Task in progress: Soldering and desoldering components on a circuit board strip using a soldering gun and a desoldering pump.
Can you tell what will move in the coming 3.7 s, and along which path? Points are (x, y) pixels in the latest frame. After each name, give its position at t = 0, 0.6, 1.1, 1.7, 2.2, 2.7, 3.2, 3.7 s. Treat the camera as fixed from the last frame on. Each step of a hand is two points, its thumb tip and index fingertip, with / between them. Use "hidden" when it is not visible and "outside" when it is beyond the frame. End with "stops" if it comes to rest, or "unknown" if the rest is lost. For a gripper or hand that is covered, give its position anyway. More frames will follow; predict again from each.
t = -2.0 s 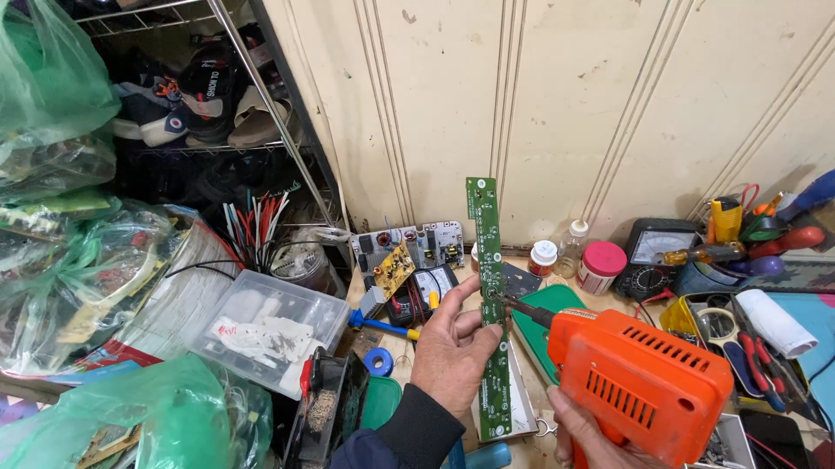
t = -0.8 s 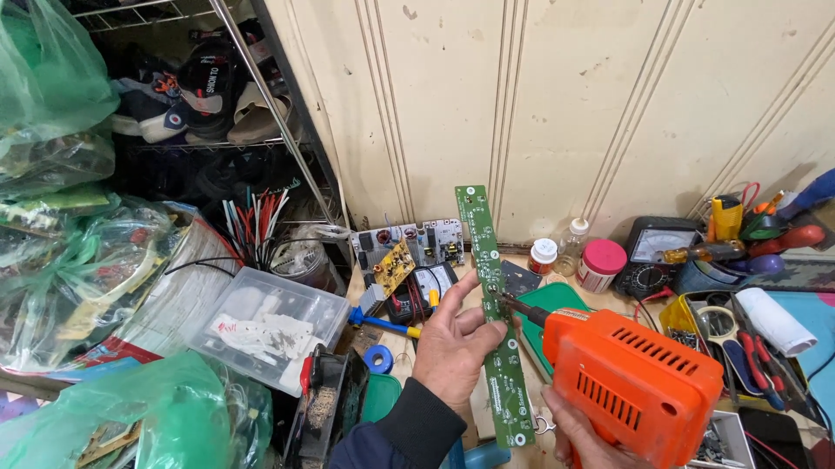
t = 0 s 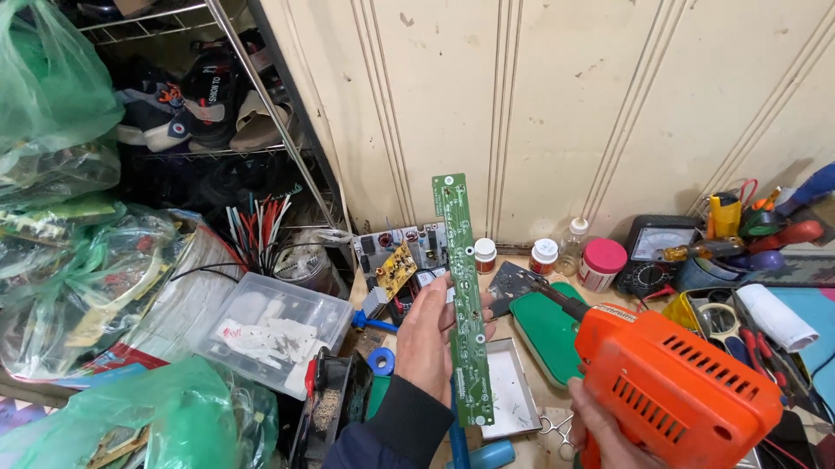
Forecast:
long green circuit board strip: (466, 300) (474, 297) (486, 297) (487, 301) (497, 306) (496, 292) (485, 281) (489, 318)
orange soldering gun: (665, 384) (650, 385) (633, 386) (626, 382) (625, 375) (630, 370) (638, 367) (749, 390)
left hand: (434, 286)/(459, 272) (458, 300)/(468, 281) (484, 316)/(473, 285) (487, 328)/(479, 284) (490, 340)/(483, 272) (487, 340)/(489, 265) (480, 321)/(471, 255) (507, 351)/(490, 297)
right hand: (579, 390)/(582, 374) (562, 397)/(560, 404) (556, 394)/(556, 413) (554, 396)/(554, 398) (556, 393)/(565, 386) (559, 388)/(572, 376) (566, 388)/(575, 378) (644, 390)/(648, 373)

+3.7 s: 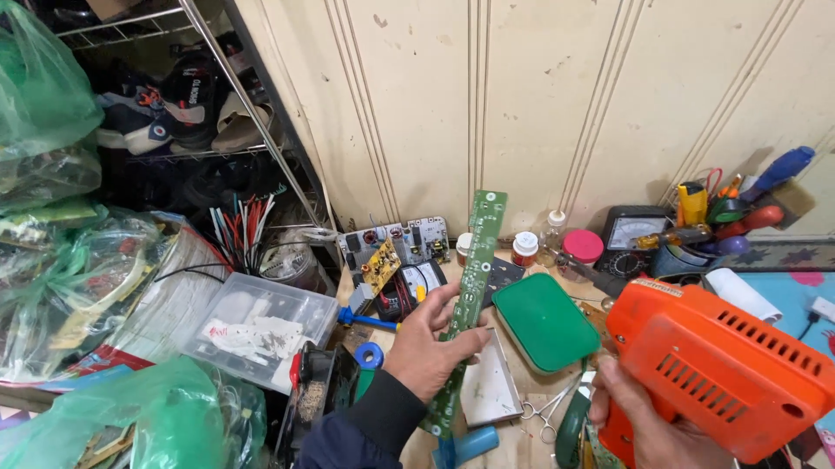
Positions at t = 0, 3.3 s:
long green circuit board strip: (467, 309) (441, 402)
orange soldering gun: (707, 362) outside
left hand: (484, 339)/(468, 288) (420, 417)/(451, 383)
right hand: (612, 369)/(617, 353) outside/(491, 465)

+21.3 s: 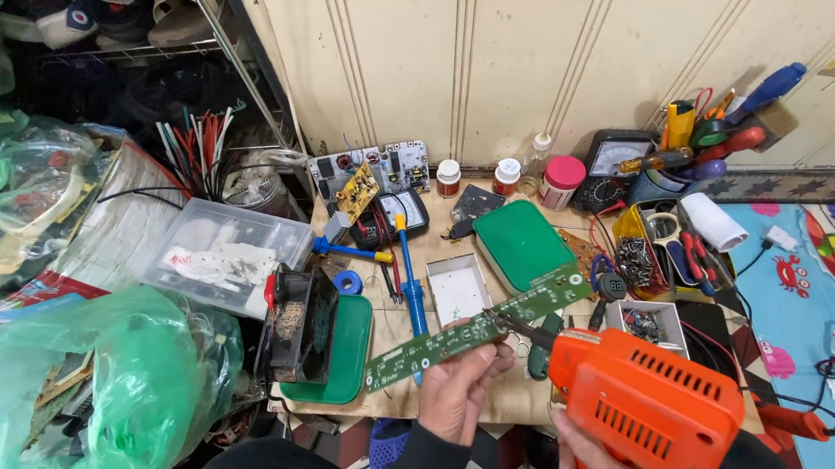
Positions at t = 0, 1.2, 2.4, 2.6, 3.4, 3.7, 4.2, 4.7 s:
long green circuit board strip: (478, 330) (470, 346) (459, 370) stops
orange soldering gun: (637, 395) (592, 378) (552, 391) (546, 393) (538, 389) stops
left hand: (485, 353)/(474, 320) (480, 346)/(479, 321) (464, 374)/(456, 349) (465, 375)/(457, 348) stops
right hand: (561, 413)/(562, 421) (549, 396)/(551, 394) (518, 416)/(523, 408) (515, 418)/(522, 400) (506, 415)/(515, 404) (504, 416)/(517, 397) stops

